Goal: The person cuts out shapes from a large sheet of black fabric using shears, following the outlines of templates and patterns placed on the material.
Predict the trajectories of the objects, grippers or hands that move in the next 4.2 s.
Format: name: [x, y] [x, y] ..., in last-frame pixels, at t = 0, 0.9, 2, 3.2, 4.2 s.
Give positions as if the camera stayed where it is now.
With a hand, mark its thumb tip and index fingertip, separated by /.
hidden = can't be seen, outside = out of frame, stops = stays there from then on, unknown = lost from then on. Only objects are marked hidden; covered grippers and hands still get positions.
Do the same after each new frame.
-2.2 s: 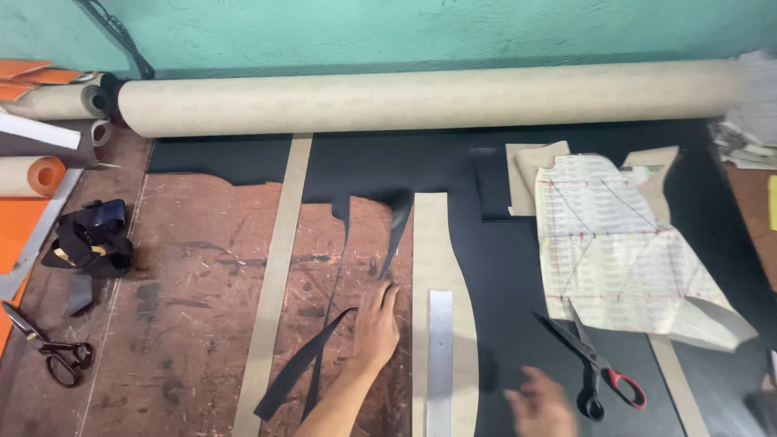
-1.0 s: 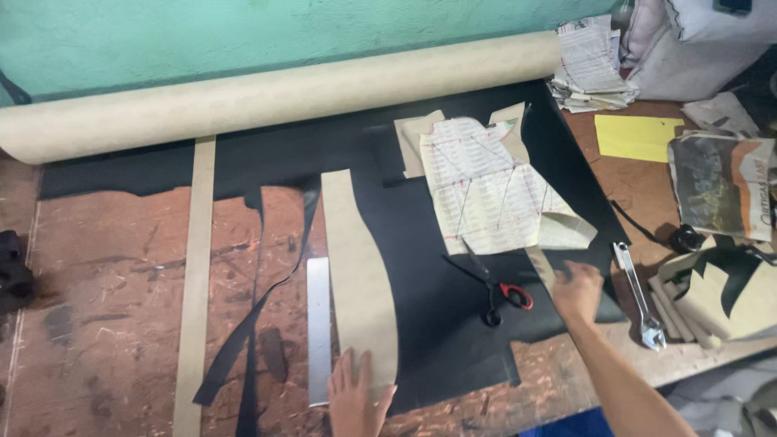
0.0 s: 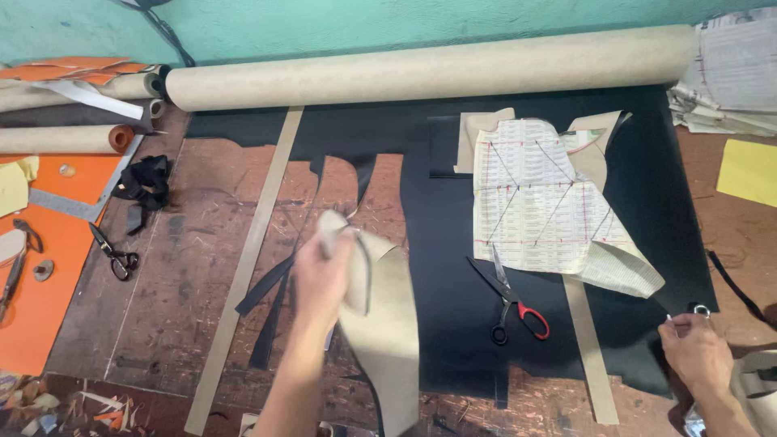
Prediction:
long curved beige-backed fabric piece: [374, 310] [416, 225] [391, 252] [391, 246] [395, 251]
white marking chalk: [669, 319] hidden [413, 344] [404, 339] [406, 314]
left hand: [348, 233]/[355, 233] [434, 305]/[426, 292] [405, 357]/[405, 321] [410, 363]/[408, 316] [418, 367]/[405, 308]
right hand: [665, 322]/[675, 326] [505, 335]/[510, 329] [427, 352]/[422, 342] [425, 348]/[420, 338] [424, 313]/[422, 312]

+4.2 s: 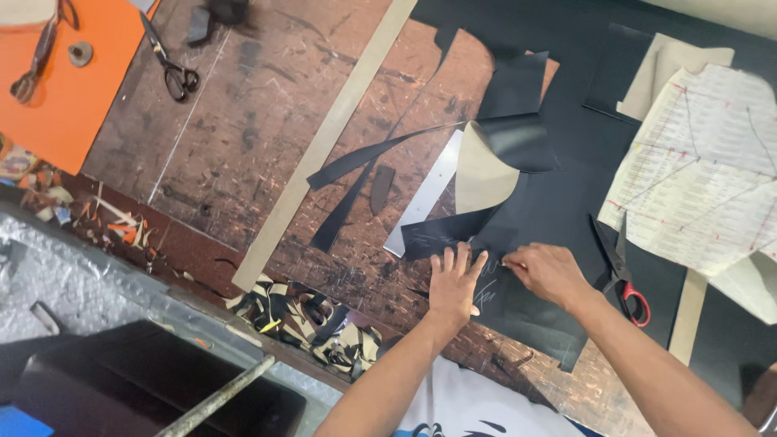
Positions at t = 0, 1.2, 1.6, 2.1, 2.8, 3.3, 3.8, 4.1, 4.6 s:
long curved beige-backed fabric piece: [488, 188] [482, 179] [527, 197] [549, 263] [525, 263] [552, 268] [658, 217] outside outside
white marking chalk: [505, 263] outside outside outside stops
newspaper pattern with diagonal lines: [710, 176] [710, 176] [710, 176] [776, 198] outside outside stops
left hand: [477, 312]/[485, 252] [501, 225]/[498, 202] [544, 228]/[530, 217] [572, 265]/[553, 264] [554, 279]/[540, 278] [541, 278]/[528, 261] [718, 218]/[709, 224] outside outside
right hand: [511, 265]/[506, 262] outside outside outside outside outside outside outside outside

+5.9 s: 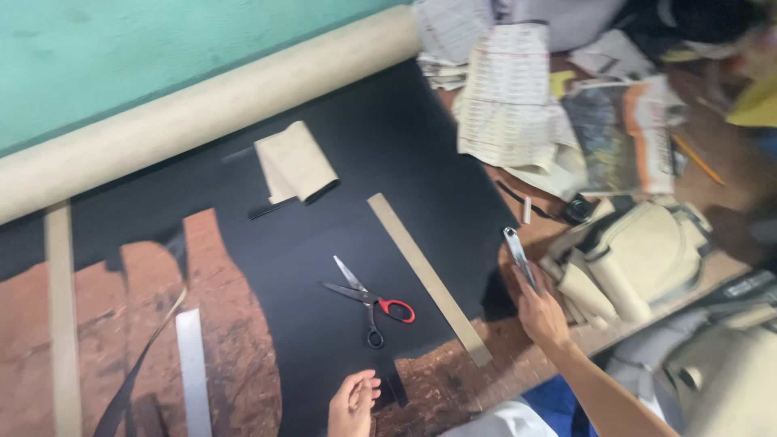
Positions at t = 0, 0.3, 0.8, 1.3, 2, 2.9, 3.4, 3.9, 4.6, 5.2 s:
newspaper pattern with diagonal lines: [516, 109] [516, 109] [516, 109] [516, 109] [516, 109] [506, 95] [578, 69] [517, 178] [334, 358] [328, 396]
adjustable wrench: [524, 269] [518, 260] [521, 254] [554, 284] stops
red and black handled shears: [370, 300] [370, 300] [373, 316] [508, 277] [548, 315] stops
short beige strip: [429, 279] [429, 279] [429, 279] [429, 279] [425, 286] [480, 212] [506, 196] stops
left hand: [368, 382]/[370, 374] [360, 340]/[345, 342] [371, 326]/[348, 336] [523, 300]/[500, 293] [449, 320]/[414, 319] [473, 238]/[464, 229] [480, 183]/[470, 185] [444, 199]/[396, 170] outside outside
right hand: [525, 297]/[517, 266] [524, 289]/[512, 267] [527, 292]/[513, 271] [501, 255]/[495, 237] [518, 208]/[513, 198] [526, 129]/[524, 123] [591, 106]/[582, 88] [510, 237]/[494, 224] [413, 381]/[402, 375] [418, 340]/[414, 354]

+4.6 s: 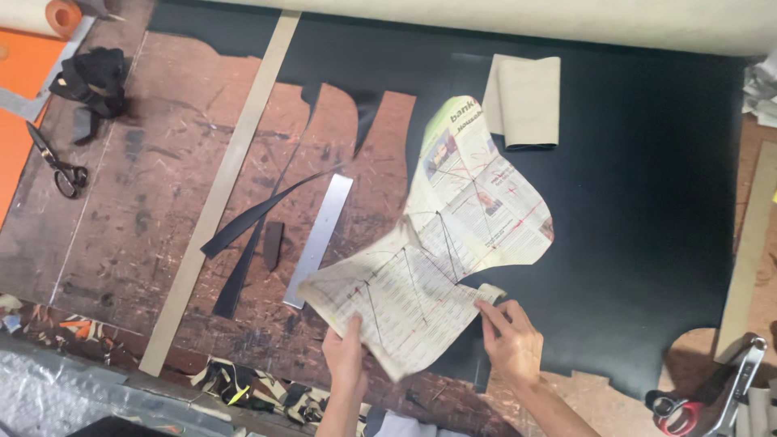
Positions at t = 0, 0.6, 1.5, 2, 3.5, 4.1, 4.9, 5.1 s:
short steel ruler: [318, 240] [318, 240] [312, 210] [268, 210] [258, 196] stops
white marking chalk: hidden hidden hidden [677, 173] [508, 168] [462, 200] [441, 230] [445, 216]
newspaper pattern with diagonal lines: [431, 243] [399, 266] [410, 256] [410, 256] [398, 245] [344, 225] [353, 202] [352, 210]
folded beige and black fabric piece: [522, 102] [522, 102] [491, 86] [630, 141] [691, 191] stops
left hand: [357, 315]/[357, 308] [385, 334]/[379, 328] [312, 229]/[309, 208] [297, 231]/[292, 211] [306, 274]/[293, 264] [405, 271]/[388, 237] stops
right hand: [484, 312]/[479, 300] [503, 283]/[489, 291] [526, 118]/[547, 122] [659, 177]/[676, 175] [493, 168]/[503, 164] [457, 200]/[461, 209] [430, 236]/[443, 222] [431, 222]/[449, 200]

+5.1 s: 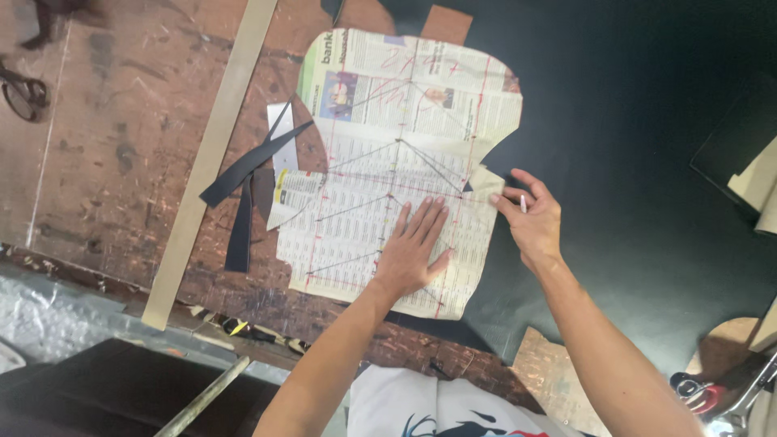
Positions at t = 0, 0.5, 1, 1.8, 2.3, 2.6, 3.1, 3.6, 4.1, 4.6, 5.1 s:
white marking chalk: [523, 203] [521, 203] [516, 174] [580, 168] [666, 276] [757, 317] outside outside outside outside [692, 301]
newspaper pattern with diagonal lines: [395, 176] [394, 186] [390, 185] [391, 178] [403, 141] [482, 114] [668, 150] [691, 181] [735, 158] stops
Ortigas East newspaper pattern: hidden hidden hidden hidden outside outside outside outside outside [711, 296] [523, 334]
left hand: [450, 253]/[443, 208] [449, 259]/[440, 215] [448, 257]/[443, 213] [457, 269]/[446, 215] [453, 244]/[468, 215] [543, 230]/[569, 198] [699, 270]/[741, 252] [725, 330]/[748, 301] outside [577, 268]/[556, 240] [457, 289]/[449, 256]
right hand: [491, 199]/[511, 172] [499, 204]/[504, 178] [493, 170]/[495, 172] [561, 154]/[557, 154] [651, 257]/[645, 253] [741, 291]/[727, 291] outside outside outside [604, 357]/[654, 308] [634, 285]/[630, 270]

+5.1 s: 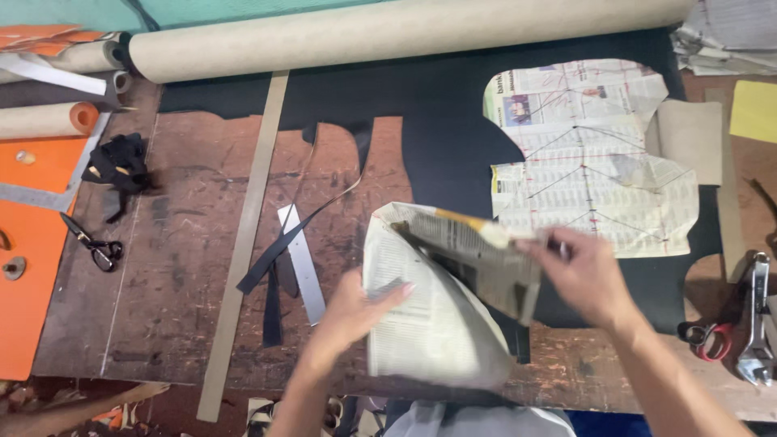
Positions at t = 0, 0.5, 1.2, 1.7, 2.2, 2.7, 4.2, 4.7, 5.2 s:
white marking chalk: [563, 249] [510, 213] [468, 282] [515, 293] [490, 284] [408, 309] [484, 333] [500, 338] [494, 329]
Ortigas East newspaper pattern: [443, 291] [350, 283] [343, 285] [346, 287] [365, 271] [226, 220] [351, 240] [348, 255] [345, 252]
left hand: [408, 290]/[402, 275] [371, 306]/[345, 268] [410, 273]/[428, 262] [409, 264]/[416, 262] [264, 240]/[287, 240] [132, 222]/[154, 205] [375, 289]/[367, 262] [306, 284]/[287, 263] [241, 297]/[218, 285]
right hand: [522, 250]/[522, 245] [491, 210]/[497, 205] [450, 278]/[450, 272] [490, 289]/[489, 282] [462, 284]/[461, 273] [388, 340]/[381, 286] [461, 332]/[465, 335] [474, 340]/[481, 343] [471, 329]/[478, 334]

